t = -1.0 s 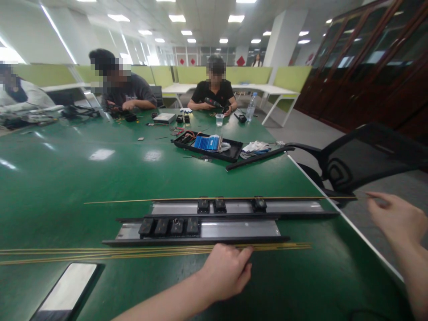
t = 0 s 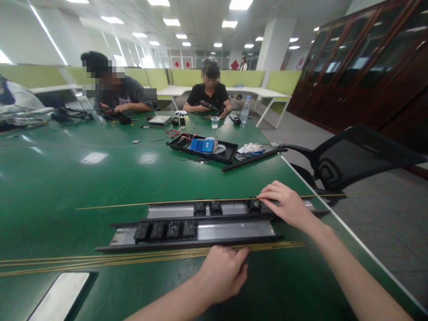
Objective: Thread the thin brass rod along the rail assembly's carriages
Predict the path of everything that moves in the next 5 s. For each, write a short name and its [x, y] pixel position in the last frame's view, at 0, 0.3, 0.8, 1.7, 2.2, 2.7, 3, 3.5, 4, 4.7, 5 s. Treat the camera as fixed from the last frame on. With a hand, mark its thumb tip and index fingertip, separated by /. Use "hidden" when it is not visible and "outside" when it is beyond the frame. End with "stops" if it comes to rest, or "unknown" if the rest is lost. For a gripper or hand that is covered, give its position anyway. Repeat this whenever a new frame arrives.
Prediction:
right hand: [262, 198]/[257, 201] [263, 198]/[257, 201] [262, 198]/[258, 201] [266, 198]/[262, 201] [269, 197]/[265, 201] [270, 197]/[267, 201] [271, 197]/[268, 201] [275, 197]/[272, 201] [279, 197]/[276, 200] [285, 197]/[283, 199] [287, 197]/[285, 199]

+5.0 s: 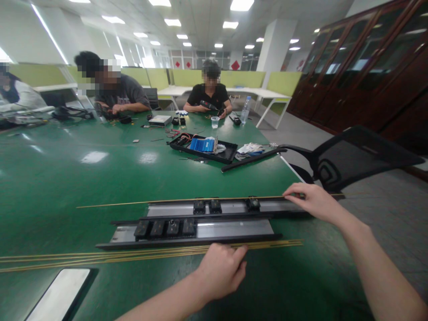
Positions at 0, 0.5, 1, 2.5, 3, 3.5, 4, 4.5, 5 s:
right hand: [286, 197]/[284, 198] [290, 196]/[288, 198] [295, 195]/[293, 196] [314, 195]/[312, 195] [319, 195]/[317, 196] [322, 195]/[321, 196] [327, 194]/[323, 194] [314, 185]/[311, 185] [258, 197]/[255, 198]

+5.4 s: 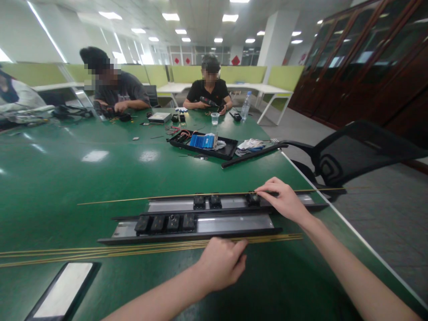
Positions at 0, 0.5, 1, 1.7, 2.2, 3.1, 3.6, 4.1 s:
right hand: [259, 191]/[255, 193] [257, 191]/[256, 193] [259, 192]/[257, 193] [262, 192]/[261, 193] [265, 193]/[265, 193] [270, 193]/[269, 193] [272, 193]/[272, 193] [276, 193]/[274, 193]

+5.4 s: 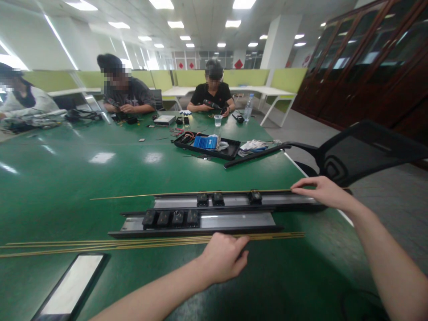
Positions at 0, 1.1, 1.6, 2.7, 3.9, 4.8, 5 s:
right hand: [292, 190]/[292, 191] [300, 189]/[299, 191] [305, 189]/[304, 190] [320, 190]/[320, 189] unknown

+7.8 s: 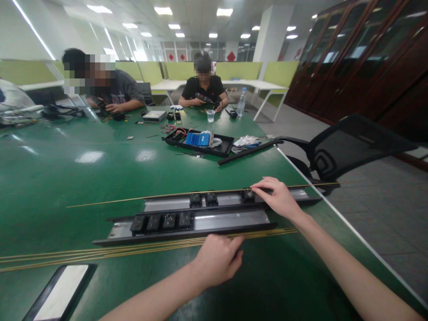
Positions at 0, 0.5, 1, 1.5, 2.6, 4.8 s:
right hand: [253, 188]/[251, 190] [254, 190]/[251, 191] [256, 196]/[250, 191] [256, 194]/[251, 190] [263, 190]/[261, 190] [286, 188]/[287, 188]

